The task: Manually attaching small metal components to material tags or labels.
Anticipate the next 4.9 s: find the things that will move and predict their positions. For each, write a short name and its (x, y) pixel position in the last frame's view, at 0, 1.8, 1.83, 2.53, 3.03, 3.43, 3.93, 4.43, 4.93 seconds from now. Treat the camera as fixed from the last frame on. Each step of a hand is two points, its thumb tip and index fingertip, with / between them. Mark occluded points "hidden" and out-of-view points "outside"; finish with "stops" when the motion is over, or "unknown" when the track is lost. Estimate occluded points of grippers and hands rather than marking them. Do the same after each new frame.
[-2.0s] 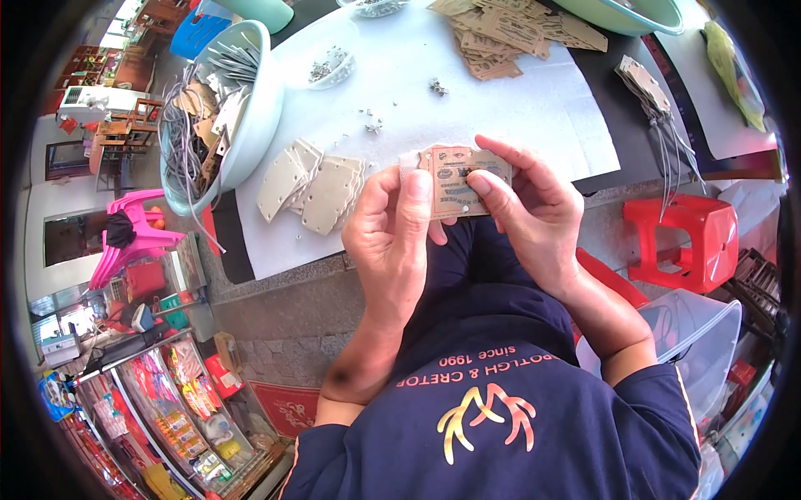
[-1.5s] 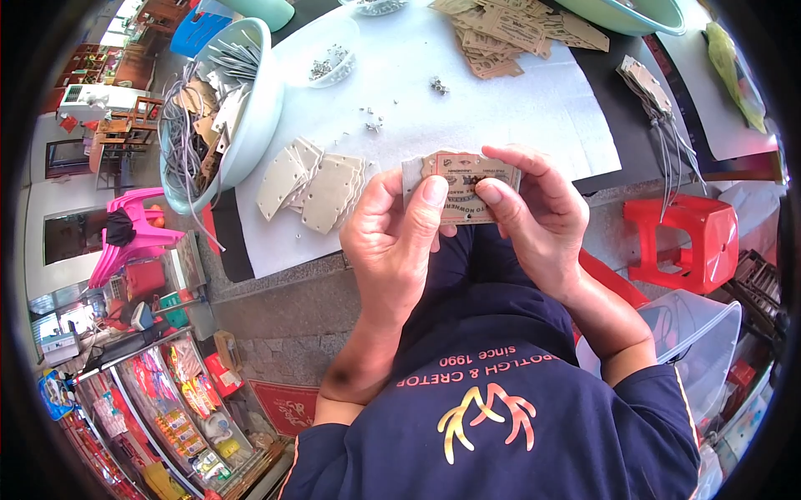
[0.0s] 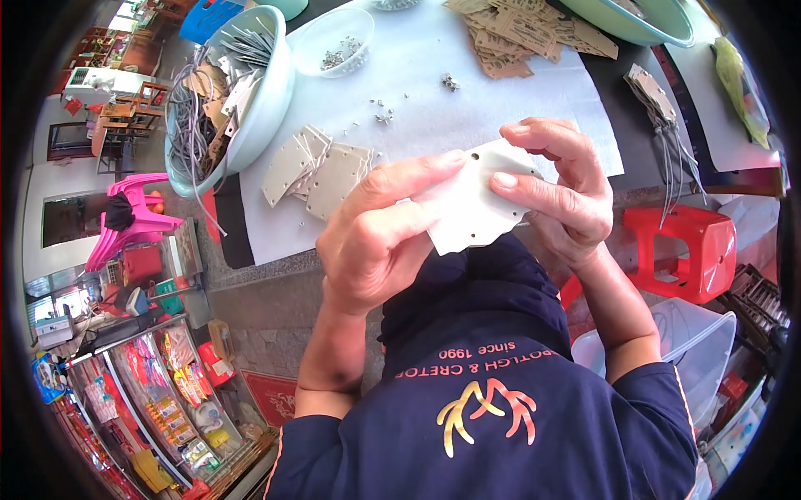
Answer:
brown printed tag with grey backing: (482, 196) (453, 186) (451, 184) (433, 208) (433, 209) (427, 209) (435, 217) (426, 208) (425, 183)
small silver rivet: hidden hidden hidden (379, 153) (379, 153) (379, 153) (379, 153) (393, 143) (410, 130)
left hand: (451, 204)/(437, 200) (425, 175)/(438, 163) (422, 177)/(437, 162) (412, 207)/(422, 188) (414, 210)/(423, 193) (404, 207)/(414, 190) (411, 212)/(421, 195) (396, 202)/(408, 188) (396, 174)/(404, 160)
right hand: (498, 199)/(495, 178) (455, 161)/(469, 151) (453, 161)/(466, 152) (426, 76)/(427, 67) (389, 153)/(391, 142) (420, 139)/(427, 126) (439, 138)/(438, 130) (423, 155)/(428, 146) (417, 128)/(420, 136)

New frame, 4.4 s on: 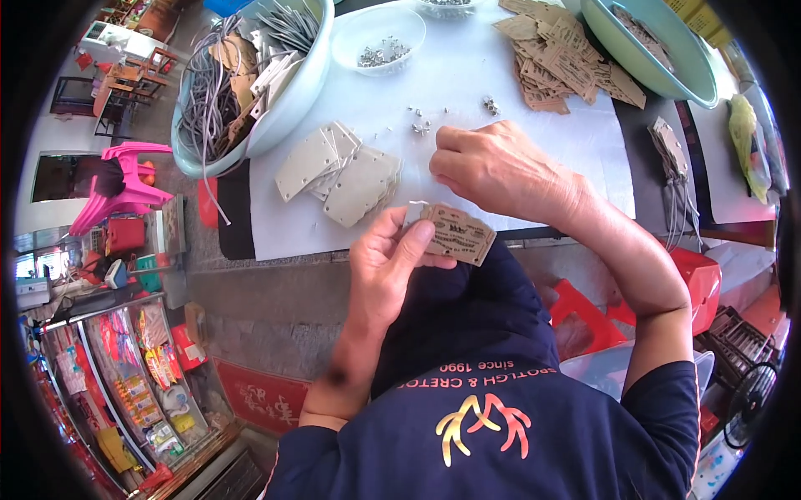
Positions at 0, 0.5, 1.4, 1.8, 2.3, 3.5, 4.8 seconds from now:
brown printed tag with grey backing: (452, 232) (459, 209) (488, 222) (479, 212) (473, 175) (479, 198) (483, 191)
small silver rivet: (429, 161) (451, 153) hidden hidden hidden (472, 147) hidden
left hand: (424, 223)/(435, 208) (433, 196)/(440, 182) (469, 209)/(455, 190) (458, 195)/(446, 177) (456, 172)/(448, 156) (468, 180)/(454, 172) (479, 170)/(460, 169)
right hand: (452, 176)/(458, 168) (460, 153)/(457, 159) (488, 182)/(484, 192) (476, 173)/(470, 182) (476, 141)/(466, 153) (486, 145)/(476, 150) (489, 151)/(472, 161)

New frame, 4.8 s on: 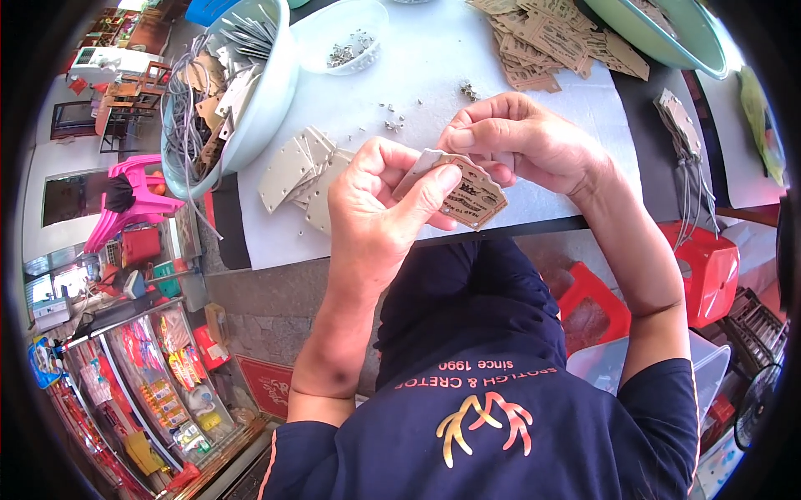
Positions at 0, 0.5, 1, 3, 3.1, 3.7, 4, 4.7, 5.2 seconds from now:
brown printed tag with grey backing: (457, 190) (445, 181) (435, 167) (419, 177) (419, 177) (429, 192) (413, 175) (438, 188) (429, 192)
left hand: (448, 168)/(429, 168) (439, 163)/(421, 166) (430, 159)/(419, 153) (438, 204)/(412, 204) (438, 204)/(412, 205) (432, 203)/(409, 196) (422, 180)/(399, 176) (383, 158)/(402, 159) (401, 173)/(407, 159)
right hand: (459, 145)/(444, 156) (462, 163)/(439, 150) (457, 151)/(434, 138) (466, 203)/(446, 184) (466, 203)/(446, 184) (454, 184)/(437, 170) (449, 162)/(437, 154) (446, 160)/(423, 152) (442, 169)/(428, 163)

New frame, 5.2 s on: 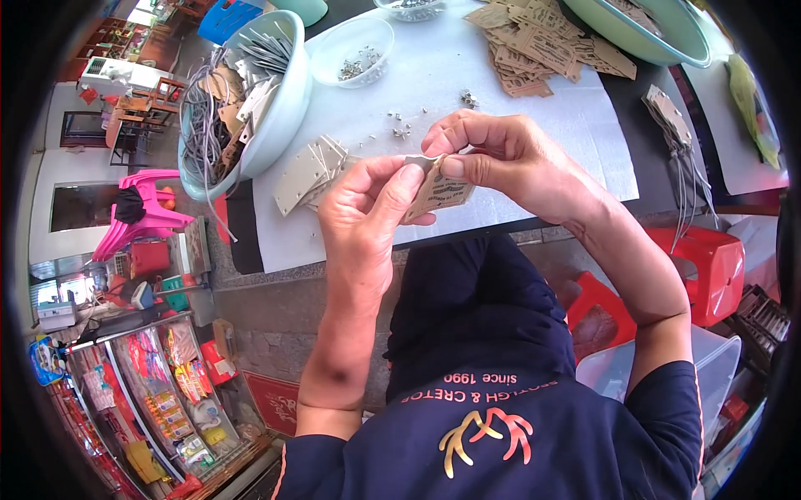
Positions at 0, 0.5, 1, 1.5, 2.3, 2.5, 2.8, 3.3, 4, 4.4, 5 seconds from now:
brown printed tag with grey backing: (434, 187) (438, 193) (434, 183) (427, 176) (421, 171) (421, 171) (417, 172) (424, 167) (416, 169) (415, 168) (433, 179)
left hand: (408, 169)/(414, 159) (420, 172)/(413, 164) (416, 171)/(409, 165) (416, 169)/(407, 163) (415, 159)/(396, 153) (415, 159)/(396, 155) (420, 162)/(400, 158) (417, 153)/(403, 145) (415, 155)/(397, 147) (414, 158)/(400, 144) (410, 166)/(408, 148)
right hand: (445, 166)/(433, 162) (447, 171)/(433, 165) (439, 165)/(427, 162) (438, 163)/(427, 159) (431, 151)/(413, 151) (427, 152)/(410, 154) (429, 154)/(413, 153) (432, 148)/(418, 143) (425, 148)/(411, 147) (428, 148)/(416, 148) (436, 153)/(429, 154)

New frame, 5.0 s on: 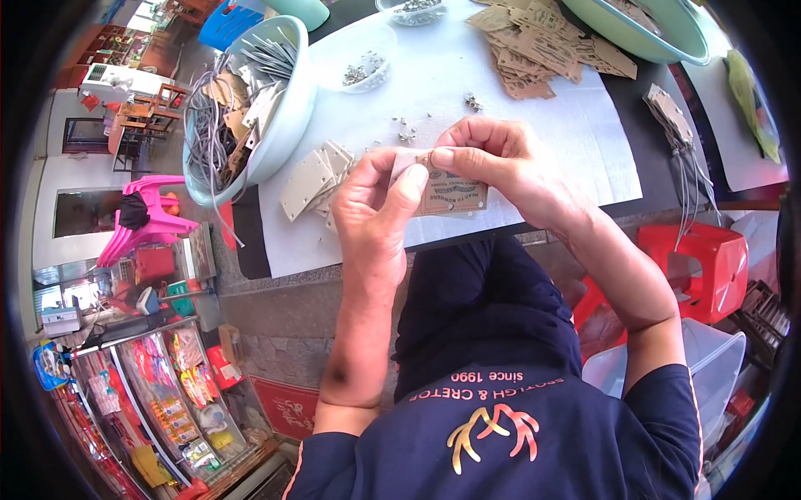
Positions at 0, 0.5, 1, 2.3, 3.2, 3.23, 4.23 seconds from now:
brown printed tag with grey backing: (439, 182) (444, 182) (445, 176) (450, 193) (437, 206) (437, 206) (435, 187)
small metal rivet cap: hidden hidden hidden hidden (472, 101) (472, 102) (441, 173)
left hand: (417, 170)/(414, 152) (421, 172)/(421, 152) (413, 166)/(421, 147) (426, 184)/(418, 155) (422, 193)/(423, 176) (423, 193)/(424, 175) (435, 176)/(429, 160)
right hand: (442, 157)/(435, 158) (450, 163)/(442, 166) (473, 167)/(454, 138) (446, 206)/(463, 150) (488, 99)/(491, 96) (487, 99)/(491, 96) (456, 177)/(457, 167)

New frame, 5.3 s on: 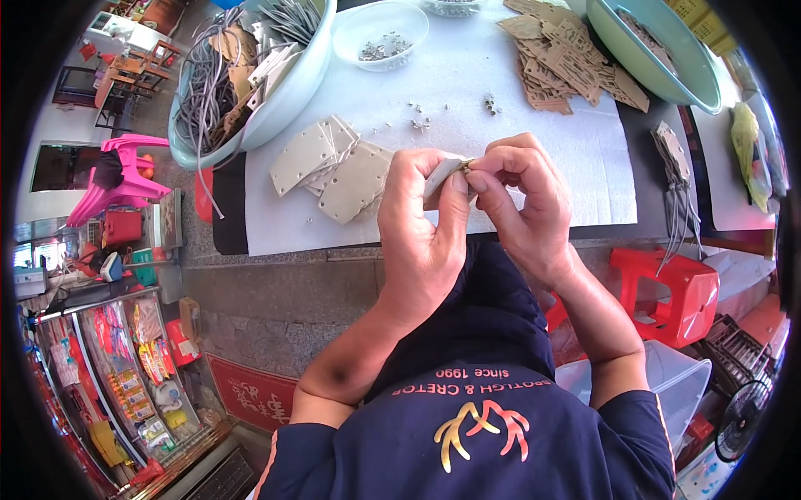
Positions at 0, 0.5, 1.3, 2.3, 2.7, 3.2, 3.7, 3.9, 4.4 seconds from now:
brown printed tag with grey backing: (449, 179) (453, 180) (454, 185) (452, 189) (446, 191) (442, 189) (439, 194) (439, 195) (430, 187)
left hand: (459, 176)/(454, 166) (466, 181)/(461, 168) (465, 185)/(458, 172) (460, 191)/(458, 177) (448, 187)/(448, 174) (446, 184)/(443, 170) (448, 187)/(442, 176) (444, 188)/(443, 177) (433, 180)/(422, 170)
right hand: (473, 178)/(482, 167) (475, 180)/(487, 169) (478, 185)/(487, 174) (474, 190)/(477, 171) (462, 182)/(465, 172) (467, 185)/(468, 175) (467, 193)/(469, 178) (471, 194)/(467, 179) (457, 186)/(453, 171)

